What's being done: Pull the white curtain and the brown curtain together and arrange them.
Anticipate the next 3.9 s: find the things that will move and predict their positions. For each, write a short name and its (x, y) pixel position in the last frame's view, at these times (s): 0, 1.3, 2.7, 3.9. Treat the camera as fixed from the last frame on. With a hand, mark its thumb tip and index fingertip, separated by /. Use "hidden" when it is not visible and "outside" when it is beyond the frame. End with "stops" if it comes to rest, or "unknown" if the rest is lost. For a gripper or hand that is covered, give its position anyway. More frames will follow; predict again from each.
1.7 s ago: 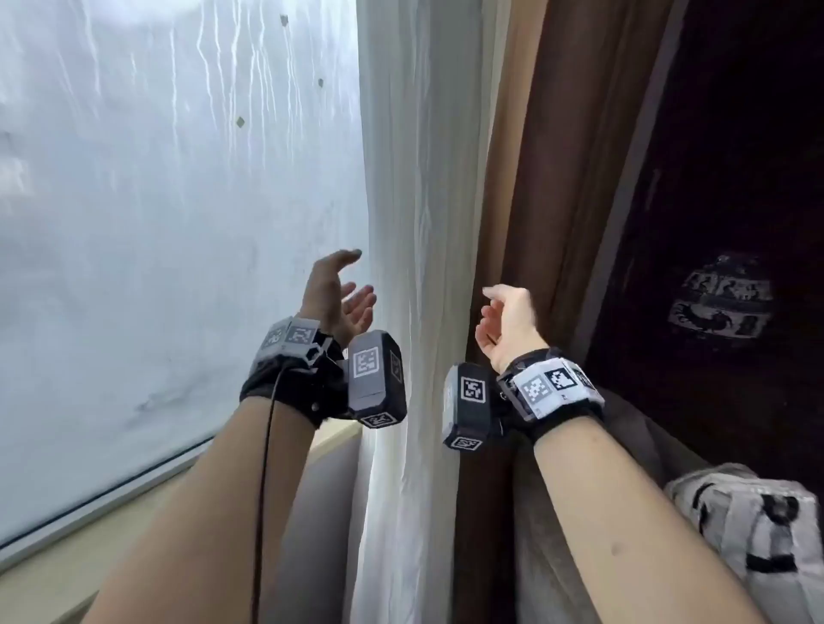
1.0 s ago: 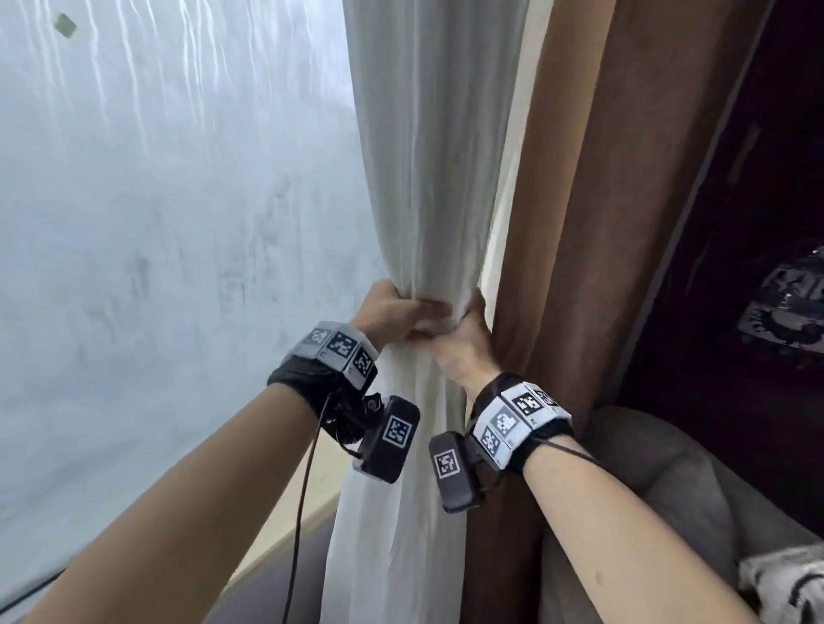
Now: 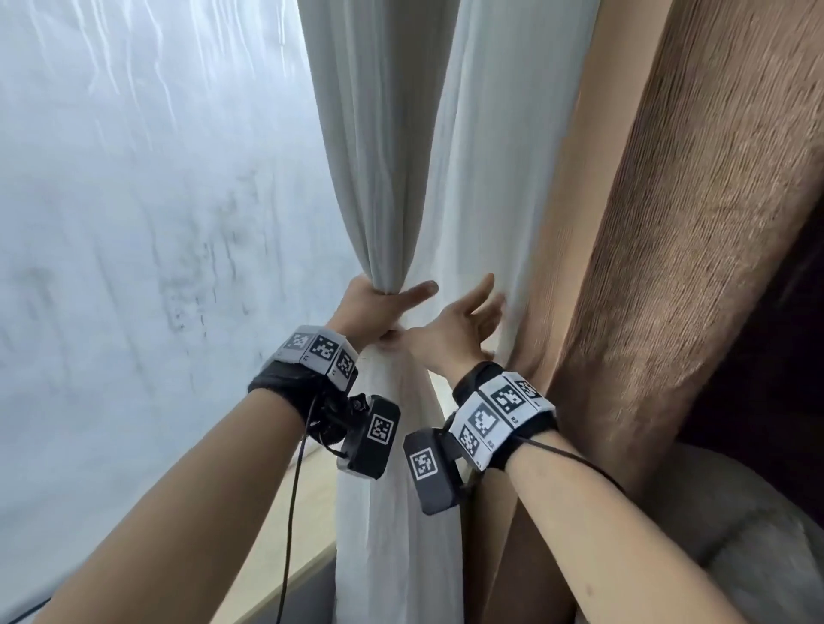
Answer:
white sheer curtain: (389, 251) (380, 294) (433, 313) (436, 332)
brown curtain: (644, 270) (644, 270) (644, 270) (651, 337)
left hand: (434, 289)/(398, 295) (396, 385)/(399, 369) (441, 401)/(442, 385) (462, 401)/(453, 377)
right hand: (377, 332)/(490, 281) (403, 371)/(442, 304) (448, 377)/(446, 371) (617, 374)/(592, 378)

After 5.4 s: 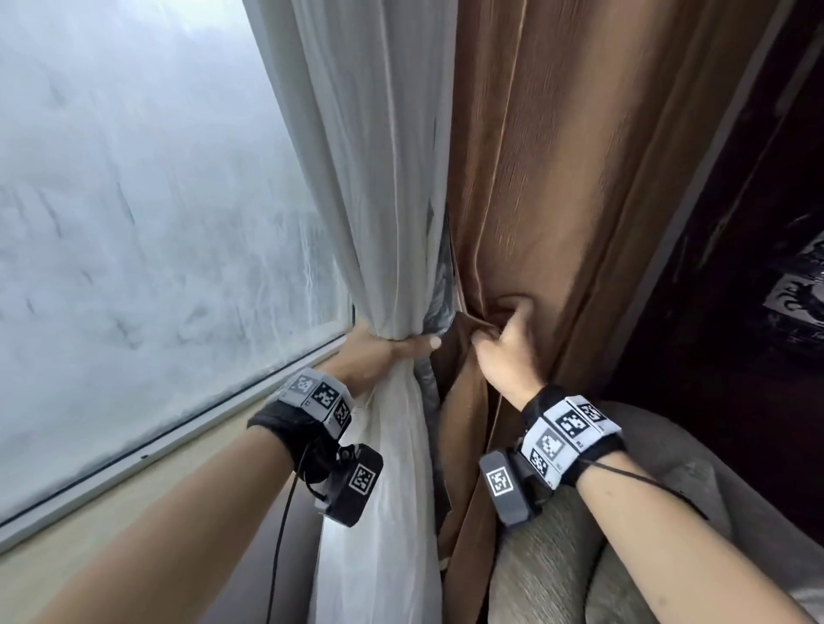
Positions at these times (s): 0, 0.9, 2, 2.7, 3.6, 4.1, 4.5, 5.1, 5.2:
white sheer curtain: (393, 277) (447, 260) (439, 234) (462, 227) (485, 230) (505, 219) (497, 215) (537, 220) (534, 221)
brown curtain: (534, 257) (557, 261) (563, 237) (536, 222) (572, 218) (588, 214) (567, 208) (602, 214) (597, 215)
left hand: (439, 342)/(425, 321) (502, 315)/(487, 282) (471, 281)/(452, 238) (490, 267)/(504, 257) (485, 254)/(443, 201) (513, 270)/(509, 270) (510, 250)/(507, 272) (499, 217)/(449, 193) (501, 231)/(475, 210)
right hand: (482, 332)/(498, 303) (477, 347)/(453, 334) (514, 319)/(514, 307) (439, 311)/(441, 273) (479, 295)/(487, 273) (490, 261)/(521, 252) (467, 292)/(477, 257) (508, 268)/(525, 259) (503, 266)/(523, 252)

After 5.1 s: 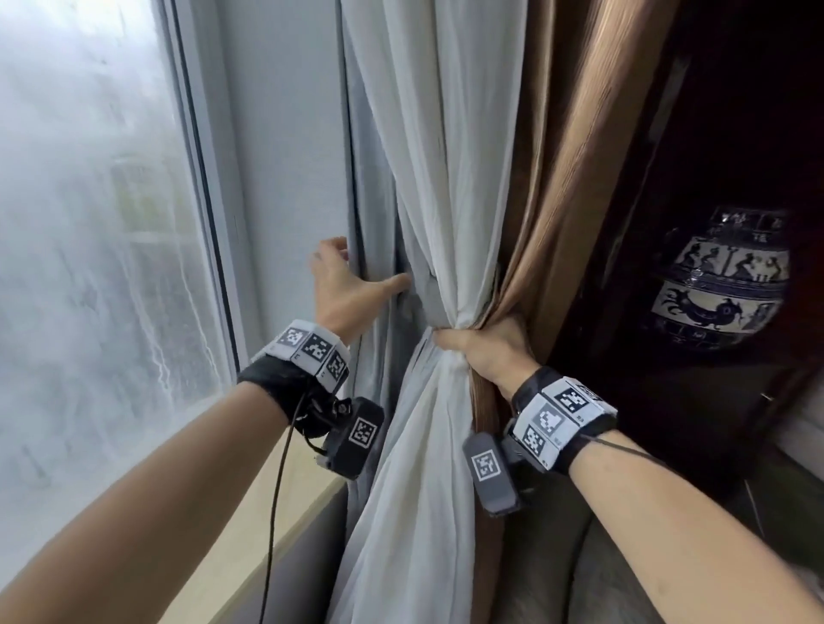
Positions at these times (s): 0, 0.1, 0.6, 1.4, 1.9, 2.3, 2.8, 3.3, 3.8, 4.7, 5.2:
white sheer curtain: (457, 270) (453, 272) (458, 284) (503, 261) (452, 246) (460, 249) (484, 270) (483, 270) (485, 277) (482, 268) (484, 264)
brown curtain: (530, 264) (525, 265) (531, 276) (567, 255) (530, 248) (539, 251) (560, 272) (560, 264) (562, 266) (560, 261) (557, 253)
left hand: (412, 273)/(346, 243) (416, 288)/(382, 261) (431, 326)/(441, 309) (440, 272)/(434, 260) (472, 302)/(470, 272) (490, 301)/(435, 259) (492, 326)/(489, 299) (483, 318)/(478, 297) (478, 371)/(497, 332) (475, 363)/(482, 322) (473, 363)/(491, 327)
right hand: (431, 332)/(448, 317) (424, 330)/(445, 307) (418, 354)/(436, 310) (470, 323)/(490, 304) (420, 307)/(437, 284) (432, 319)/(444, 286) (450, 327)/(477, 305) (439, 328)/(475, 305) (454, 353)/(462, 326) (456, 341)/(459, 320) (465, 338)/(452, 309)

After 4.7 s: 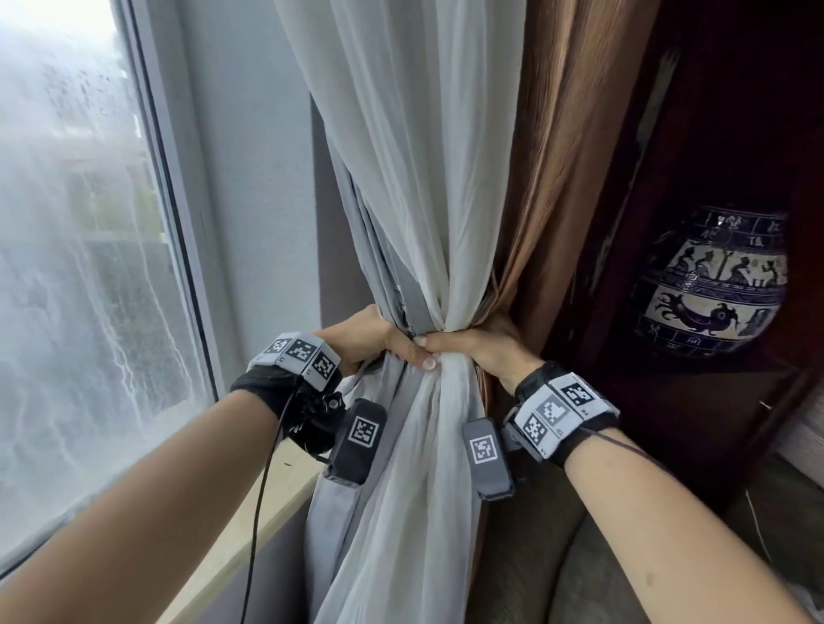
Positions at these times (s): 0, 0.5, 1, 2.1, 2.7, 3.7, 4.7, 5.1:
white sheer curtain: (448, 270) (451, 266) (444, 273) (433, 275) (448, 276) (437, 278) (439, 292) (435, 295)
brown curtain: (528, 264) (526, 255) (521, 263) (509, 266) (513, 265) (496, 269) (498, 279) (498, 281)
left hand: (436, 370)/(449, 326) (436, 369)/(457, 331) (424, 365)/(449, 333) (426, 365)/(423, 317) (429, 367)/(451, 340) (432, 365)/(449, 329) (423, 378)/(447, 347) (424, 376)/(440, 335)
right hand: (421, 346)/(426, 324) (429, 343)/(421, 312) (413, 349)/(426, 317) (418, 349)/(415, 337) (409, 345)/(413, 348) (419, 348)/(413, 327) (424, 359)/(413, 350) (412, 363)/(411, 331)

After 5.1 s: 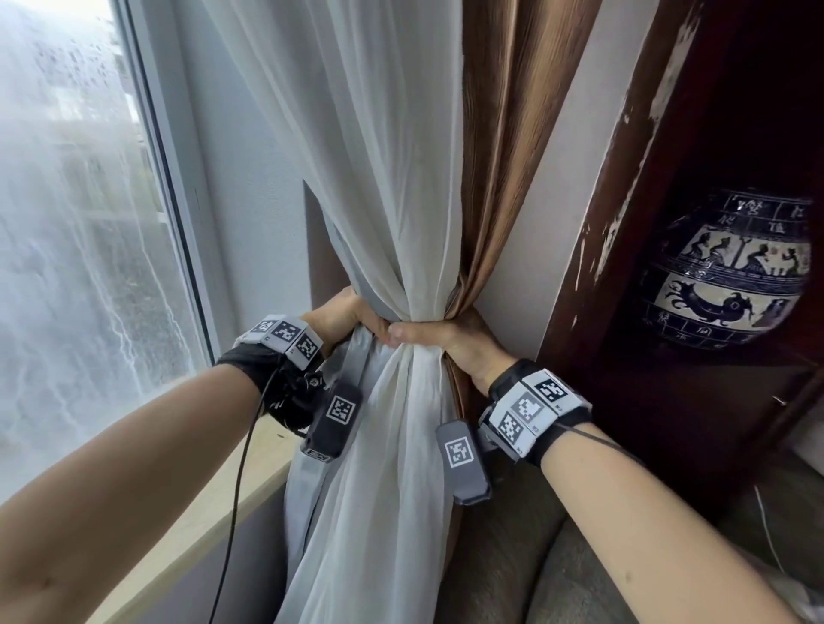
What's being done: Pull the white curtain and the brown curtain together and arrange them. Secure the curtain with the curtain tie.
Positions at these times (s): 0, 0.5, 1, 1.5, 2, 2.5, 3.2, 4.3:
white sheer curtain: (418, 270) (394, 287) (380, 286) (370, 291) (385, 304) (395, 299) (397, 295) (390, 291)
brown curtain: (482, 257) (457, 281) (434, 282) (426, 283) (435, 291) (441, 288) (443, 285) (438, 280)
brown fabric curtain tie: hidden hidden hidden hidden (378, 482) (384, 469) (328, 432) (310, 463)
left hand: (403, 350)/(422, 311) (376, 330)/(389, 330) (379, 315)/(389, 307) (391, 419)/(366, 412) (341, 414)/(335, 404) (379, 448)/(374, 464) (338, 372)/(327, 394) (361, 367)/(378, 352)
right hand: (393, 338)/(395, 306) (353, 365)/(371, 337) (357, 326)/(396, 307) (347, 328)/(369, 329) (360, 334)/(381, 325) (357, 330)/(398, 314) (365, 330)/(405, 310) (369, 341)/(375, 352)

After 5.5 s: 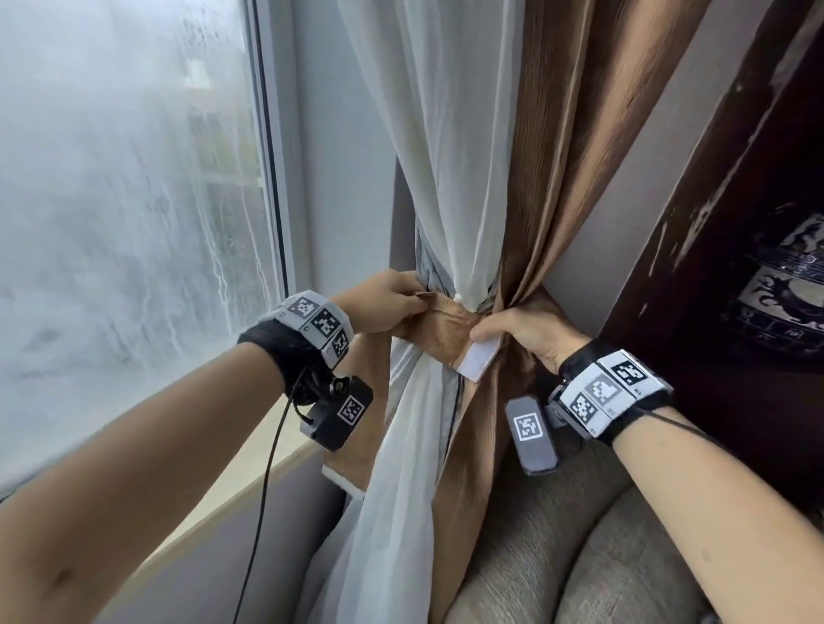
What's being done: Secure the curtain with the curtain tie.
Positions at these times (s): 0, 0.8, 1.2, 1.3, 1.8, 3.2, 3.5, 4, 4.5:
white sheer curtain: (466, 251) (474, 257) (450, 258) (455, 261) (453, 268) (435, 256) (437, 252) (430, 241) (428, 224)
brown curtain: (532, 251) (548, 252) (530, 253) (537, 249) (539, 257) (520, 255) (522, 250) (506, 248) (504, 238)
brown fabric curtain tie: (425, 328) (443, 341) (430, 341) (435, 348) (435, 349) (437, 349) (435, 346) (429, 337) (440, 344)
left hand: (419, 304)/(425, 314) (397, 311)/(435, 327) (373, 296)/(396, 307) (394, 304)/(405, 319) (398, 284)/(387, 270) (465, 324)/(474, 291) (453, 322)/(464, 290) (478, 299)/(446, 250) (494, 256)/(396, 226)
right hand: (471, 336)/(476, 318) (466, 331)/(470, 292) (458, 329)/(462, 297) (464, 342)/(459, 306) (470, 339)/(454, 304) (461, 335)/(448, 301) (465, 338)/(437, 312) (446, 328)/(439, 312) (441, 323)/(431, 310)

